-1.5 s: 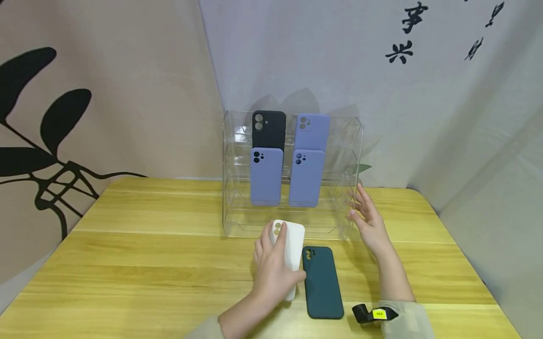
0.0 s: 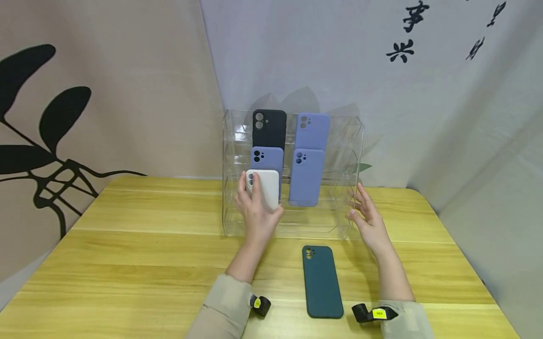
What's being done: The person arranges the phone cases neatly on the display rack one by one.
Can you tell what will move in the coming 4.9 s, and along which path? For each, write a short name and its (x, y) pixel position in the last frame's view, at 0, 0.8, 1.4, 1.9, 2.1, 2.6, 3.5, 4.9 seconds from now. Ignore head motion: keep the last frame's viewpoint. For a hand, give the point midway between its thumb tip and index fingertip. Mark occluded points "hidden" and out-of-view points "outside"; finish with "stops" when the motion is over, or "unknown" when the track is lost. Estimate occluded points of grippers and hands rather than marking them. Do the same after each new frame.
dark green phone case: (322, 281) (322, 281) (322, 281) (322, 281) (322, 281) (322, 281) (320, 281) (314, 263)
left hand: (264, 190) (267, 197) (266, 200) (290, 213) (302, 226) (317, 250) (322, 260) (314, 241)

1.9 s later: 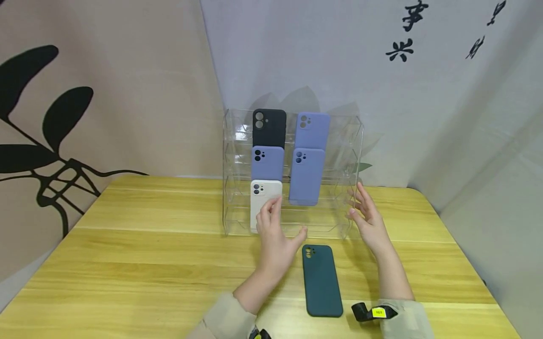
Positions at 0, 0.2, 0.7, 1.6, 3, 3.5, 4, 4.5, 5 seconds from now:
dark green phone case: (322, 280) (322, 280) (322, 280) (320, 280) (313, 262) (311, 237) (309, 210) (310, 197) (310, 198)
left hand: (290, 212) (302, 225) (317, 249) (322, 260) (314, 240) (312, 217) (311, 194) (313, 184) (313, 186)

